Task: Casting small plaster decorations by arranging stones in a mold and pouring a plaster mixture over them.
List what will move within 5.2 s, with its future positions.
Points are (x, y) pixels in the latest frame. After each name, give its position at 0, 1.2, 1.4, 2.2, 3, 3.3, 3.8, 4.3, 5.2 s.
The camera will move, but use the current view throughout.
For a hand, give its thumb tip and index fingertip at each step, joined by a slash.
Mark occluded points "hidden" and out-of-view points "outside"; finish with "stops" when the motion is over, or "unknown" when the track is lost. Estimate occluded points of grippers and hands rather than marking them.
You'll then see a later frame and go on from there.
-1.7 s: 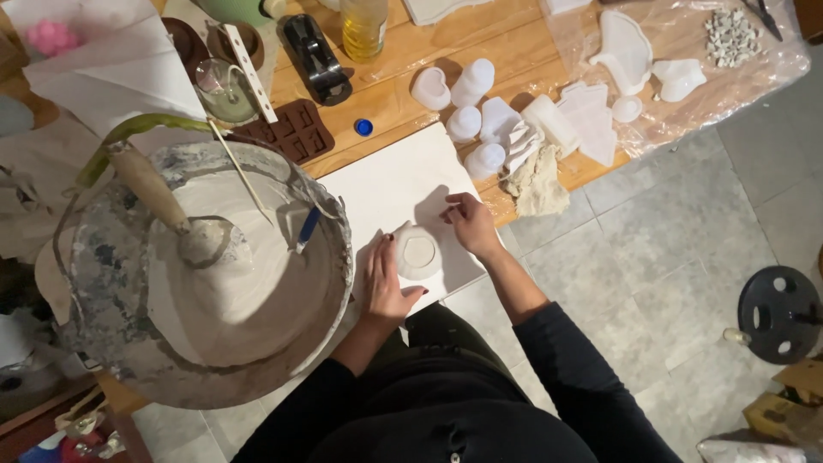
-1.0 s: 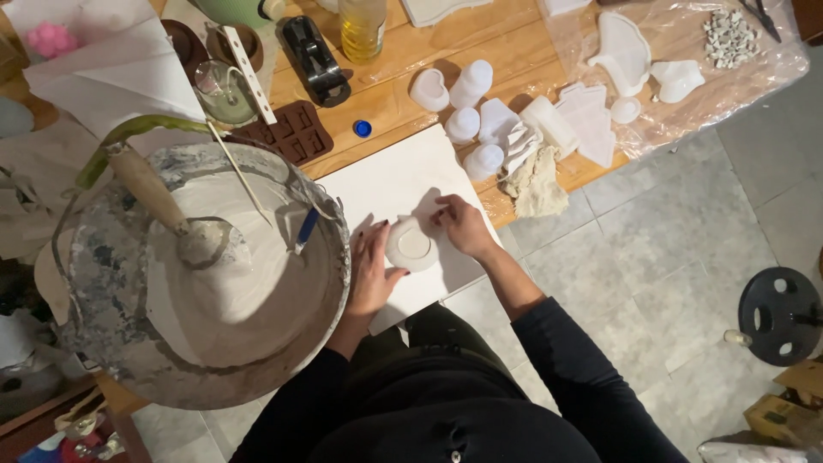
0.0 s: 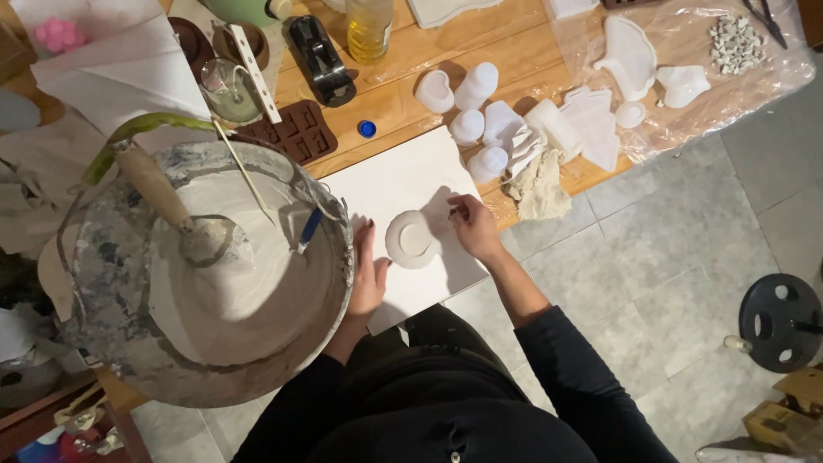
round shell-shaped mold filled with plaster: (411, 239) (411, 239) (411, 239) (411, 239) (410, 253) (437, 289) (468, 315) (496, 321) (545, 77)
left hand: (389, 261)/(370, 225) (357, 311)/(355, 296) (357, 314)/(356, 298) (368, 297)/(373, 294) (410, 342)/(419, 335) (428, 314)/(447, 309) (416, 306)/(453, 287) (440, 306)/(481, 289) (501, 63)/(525, 54)
right hand: (458, 216)/(451, 202) (490, 274)/(445, 267) (470, 281)/(447, 279) (445, 280)/(448, 269) (425, 282)/(443, 259) (452, 315)/(468, 298) (483, 338)/(497, 321) (508, 348)/(523, 305) (566, 105)/(566, 65)

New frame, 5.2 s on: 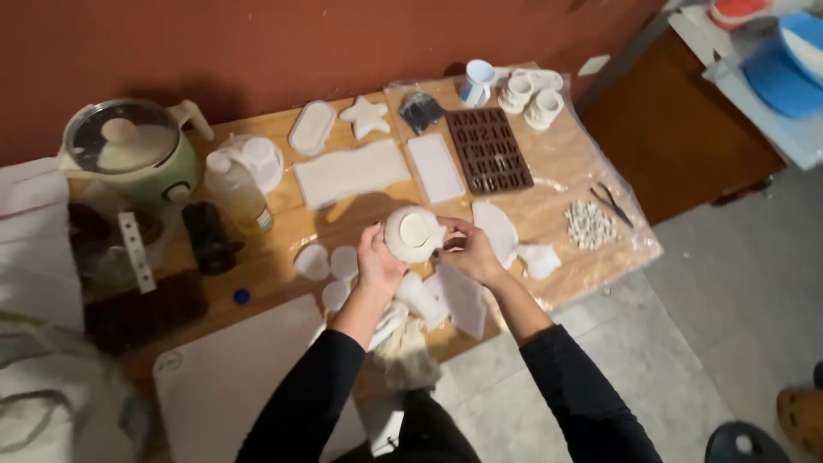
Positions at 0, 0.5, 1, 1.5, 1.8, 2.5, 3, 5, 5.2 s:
round shell-shaped mold filled with plaster: (413, 234) (385, 223) (385, 220) (398, 196) stops
translucent rectangular mold: (436, 167) (436, 167) (436, 167) (436, 167) (436, 167) (436, 167) (436, 167) (310, 340) (305, 334)
left hand: (376, 224)/(400, 214) (358, 231)/(361, 222) (362, 232)/(355, 223) (410, 266)/(410, 253) (308, 351)/(312, 344) (279, 425)/(276, 417) (279, 397)/(284, 393) outside outside
right hand: (440, 254)/(436, 220) (410, 222)/(398, 201) (412, 220)/(398, 199) (447, 190)/(440, 161) (456, 270)/(448, 252) (380, 456)/(366, 434) (431, 371)/(420, 352) (339, 386)/(352, 359) (356, 409)/(359, 407)

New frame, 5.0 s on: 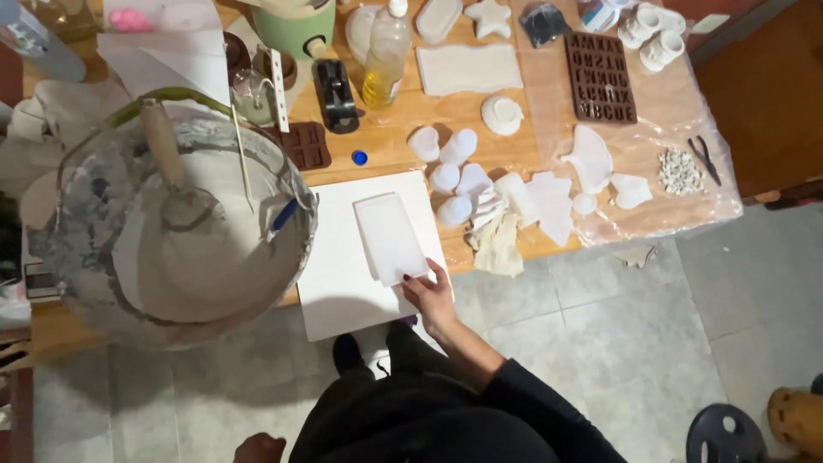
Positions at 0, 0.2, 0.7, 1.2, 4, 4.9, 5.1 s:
white square board: (368, 253) (368, 253) (382, 281) (552, 348) outside (617, 136) (639, 140)
translucent rectangular mold: (391, 238) (387, 232) (393, 265) (521, 302) outside (587, 141) (604, 143)
small pale stone chip: hidden hidden hidden hidden outside (604, 115) (618, 119)
left hand: (283, 436)/(270, 451) (286, 409)/(272, 421) (308, 405)/(306, 397) unknown
right hand: (413, 282)/(426, 263) (422, 307)/(421, 307) (442, 324)/(433, 322) (586, 381)/(573, 365) unknown

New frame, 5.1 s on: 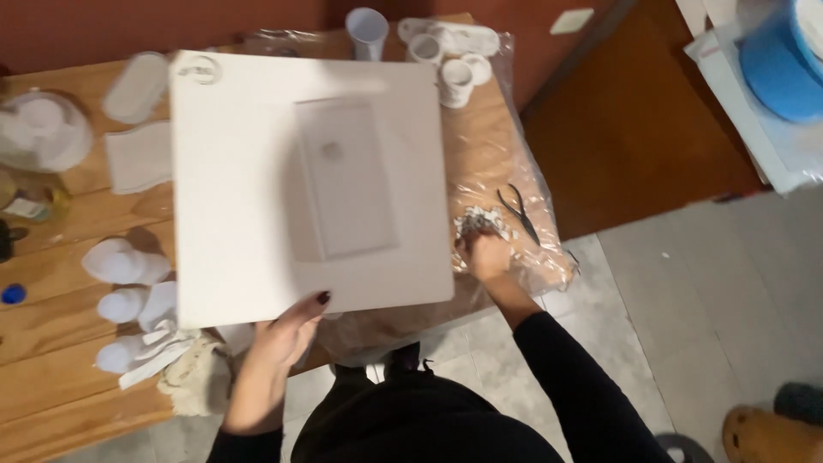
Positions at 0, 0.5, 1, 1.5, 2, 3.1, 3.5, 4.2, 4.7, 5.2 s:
white square board: (312, 189) (363, 197) (347, 201) (267, 201) (311, 210) (309, 216) (323, 218) (313, 215) (300, 217) (343, 221)
translucent rectangular mold: (347, 177) (396, 190) (386, 192) (302, 184) (342, 197) (340, 203) (354, 207) (345, 206) (332, 204) (374, 211)
small pale stone chip: (331, 150) (383, 163) (370, 165) (287, 159) (329, 175) (326, 179) (340, 184) (330, 181) (318, 181) (361, 187)
small triangular stone chip: hidden (417, 196) (388, 183) (310, 175) (349, 189) (346, 194) (360, 199) (349, 197) (338, 195) (378, 203)
small stone chip: hidden hidden hidden (467, 239) (479, 201) (364, 218) (377, 222) (367, 221) (357, 219) (371, 222)
small stone chip: hidden hidden hidden hidden hidden (459, 232) (477, 199) (351, 227) (341, 225) (355, 228)
small stone chip: hidden hidden hidden hidden hidden hidden hidden hidden (451, 235) (364, 233)
left hand: (317, 307)/(310, 288) (358, 299)/(360, 280) (344, 300)/(348, 285) (289, 298)/(282, 274) (320, 311)/(316, 296) (314, 311)/(311, 298) (327, 315)/(323, 300) (317, 313)/(312, 293) (309, 315)/(305, 305) (342, 318)/(345, 305)
right hand: (463, 242)/(467, 242) (437, 197)/(432, 189) (558, 138)/(558, 140) (471, 242)/(469, 237) (478, 208)/(479, 206) (461, 234)/(459, 223) (472, 205)/(471, 201) (500, 193)/(502, 196) (449, 234)/(454, 229) (381, 231)/(379, 228)

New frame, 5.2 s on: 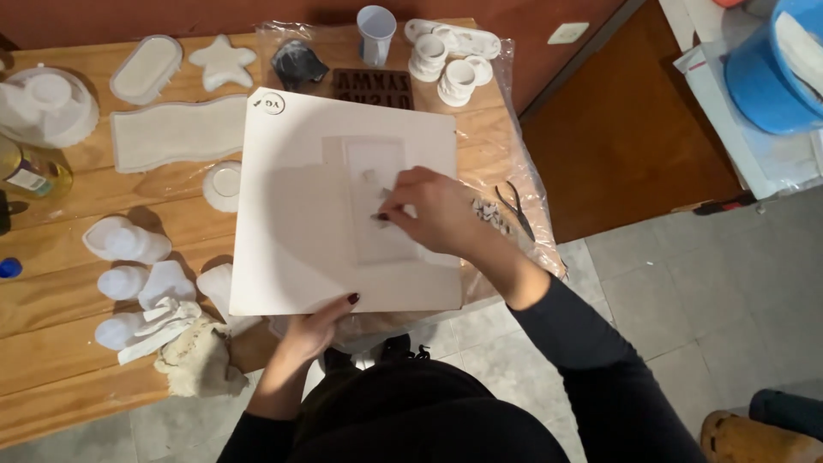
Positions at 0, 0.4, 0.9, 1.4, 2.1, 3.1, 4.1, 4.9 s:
white square board: (350, 208) (332, 204) (314, 205) (328, 207) (324, 198) (323, 201) (327, 207) (324, 201)
translucent rectangular mold: (381, 201) (368, 196) (347, 197) (358, 201) stops
small pale stone chip: (369, 176) (353, 172) (334, 172) (347, 175) stops
small triangular stone chip: (385, 193) (370, 189) (353, 188) (365, 191) stops
small stone chip: (375, 216) (357, 213) (339, 212) (352, 215) stops
left hand: (345, 303)/(348, 291) (328, 306)/(332, 291) (316, 301)/(314, 289) (325, 305)/(324, 293) (327, 297)/(321, 275) (323, 299)/(322, 286) (325, 301)/(326, 287) (322, 299)/(324, 281)
right hand: (392, 215)/(390, 212) (472, 156)/(481, 158) (467, 226)/(468, 221) (454, 222)/(461, 219) (469, 228)/(467, 223) (462, 251)/(464, 248) (470, 244)/(483, 217) (488, 253)/(488, 253)

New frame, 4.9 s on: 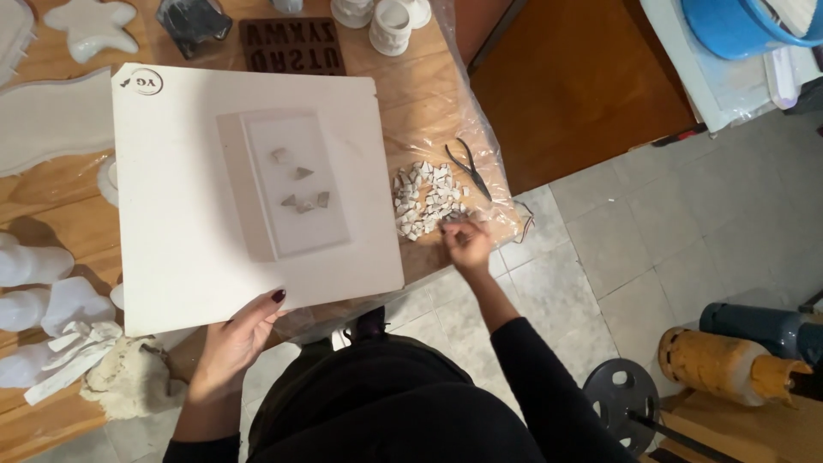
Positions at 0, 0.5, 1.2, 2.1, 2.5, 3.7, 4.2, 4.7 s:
white square board: (256, 192) (255, 194) (267, 193) (307, 197) (244, 180) (293, 192) (283, 185) (244, 184)
translucent rectangular mold: (296, 184) (295, 186) (310, 184) (349, 187) (285, 171) (332, 185) (324, 179) (285, 174)
small pale stone chip: (279, 156) (276, 157) (292, 157) (337, 160) (269, 142) (318, 158) (311, 151) (268, 147)
small triangular stone chip: (302, 172) (301, 175) (315, 174) (354, 179) (292, 160) (336, 175) (329, 171) (290, 164)
small stone chip: (323, 198) (321, 200) (335, 201) (370, 207) (315, 188) (354, 203) (348, 199) (312, 191)
small stone chip: (306, 205) (304, 207) (316, 206) (354, 211) (296, 195) (338, 207) (330, 203) (294, 197)
small stone chip: (289, 201) (287, 203) (302, 201) (338, 205) (279, 192) (322, 202) (315, 198) (278, 193)
small stone chip: hidden (427, 237) (453, 223) (347, 164) (296, 138) (339, 154) (333, 148) (294, 142)
small stone chip: hidden hidden hidden hidden hidden (367, 138) (322, 125) (280, 120)
left hand: (269, 302)/(268, 282) (269, 304)/(267, 285) (278, 303)/(280, 288) (306, 301)/(305, 279) (256, 302)/(250, 282) (298, 300)/(301, 294) (285, 298)/(289, 286) (257, 295)/(252, 281)
right hand: (448, 227)/(449, 227) (427, 238)/(437, 240) (451, 232)/(454, 232) (386, 175)/(357, 168) (498, 170)/(491, 169) (380, 139)/(383, 132) (465, 144)/(470, 147) (437, 225)/(435, 215)

